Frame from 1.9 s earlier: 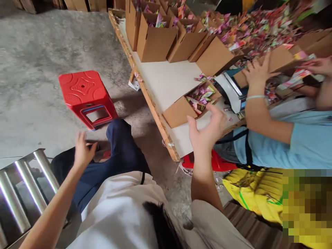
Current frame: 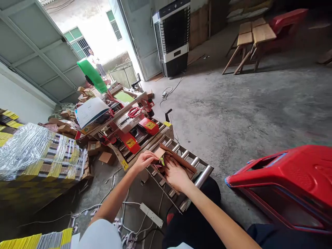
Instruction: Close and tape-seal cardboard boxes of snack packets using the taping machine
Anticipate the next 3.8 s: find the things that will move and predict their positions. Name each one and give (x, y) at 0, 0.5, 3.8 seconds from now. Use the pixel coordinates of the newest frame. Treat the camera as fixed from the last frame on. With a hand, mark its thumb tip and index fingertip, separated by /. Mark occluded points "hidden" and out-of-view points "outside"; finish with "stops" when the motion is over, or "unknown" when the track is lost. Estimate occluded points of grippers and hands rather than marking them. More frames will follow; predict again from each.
left hand: (154, 156)/(159, 160) (162, 152)/(162, 148) unknown
right hand: (164, 173)/(160, 163) (178, 164)/(178, 154) (206, 187)/(206, 194)

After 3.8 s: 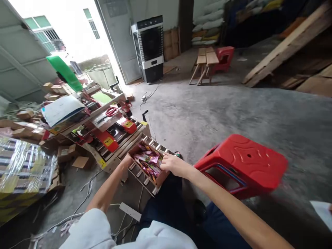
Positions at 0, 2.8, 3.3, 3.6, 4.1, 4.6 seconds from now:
cardboard box of snack packets: hidden hidden outside (163, 157) (155, 155) (151, 156)

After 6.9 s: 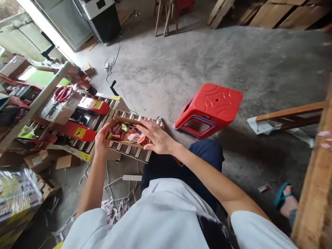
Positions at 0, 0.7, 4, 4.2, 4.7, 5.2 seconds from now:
cardboard box of snack packets: hidden hidden (230, 169) (157, 134) (130, 131) (126, 131)
left hand: (104, 130)/(110, 124) (124, 129)/(114, 120) (185, 137)/(199, 144) (139, 128)/(148, 126) (114, 119)/(116, 114) (111, 120)/(113, 116)
right hand: (140, 146)/(134, 128) (135, 146)/(131, 129) (249, 221)/(229, 211) (178, 157)/(169, 160) (143, 131)/(141, 134) (130, 140)/(123, 133)

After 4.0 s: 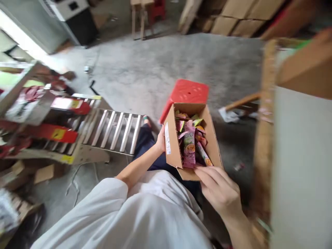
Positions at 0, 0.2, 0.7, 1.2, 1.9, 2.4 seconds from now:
cardboard box of snack packets: (191, 140) (134, 124) (110, 126) (106, 126) (112, 127) (113, 127)
left hand: (162, 125)/(173, 129) (119, 123)/(127, 121) (92, 116)/(94, 112) (89, 117)/(91, 113) (101, 112)/(101, 115) (107, 118)/(104, 108)
right hand: (205, 175)/(191, 171) (152, 140)/(145, 144) (120, 122)/(120, 126) (109, 133)/(101, 127) (108, 119)/(99, 120) (116, 146)/(112, 128)

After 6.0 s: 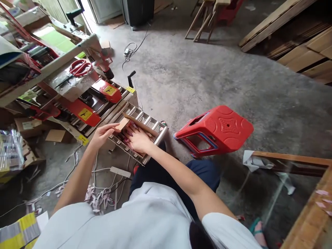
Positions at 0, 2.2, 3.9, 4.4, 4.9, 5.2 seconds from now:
cardboard box of snack packets: hidden hidden outside outside (141, 142) (137, 131)
left hand: (115, 130)/(119, 125) (139, 134)/(137, 139) (242, 203)/(238, 185) (288, 237)/outside unknown
right hand: (126, 141)/(123, 133) (143, 136)/(143, 136) outside outside (160, 149)/(153, 151) (142, 143)/(135, 132)

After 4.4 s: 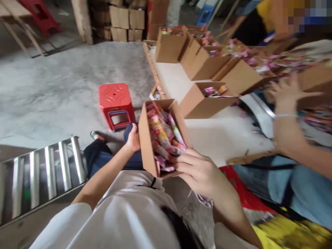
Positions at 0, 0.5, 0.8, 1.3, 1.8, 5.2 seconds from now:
cardboard box of snack packets: (163, 137) (19, 189) (9, 186) (29, 180) (23, 179) hidden
cardboard box of snack packets: (207, 99) hidden hidden hidden hidden outside
right hand: (174, 168)/(173, 177) (53, 169)/(49, 177) (23, 188)/outside (12, 182)/outside (10, 190)/(17, 190) (60, 164)/(65, 171)

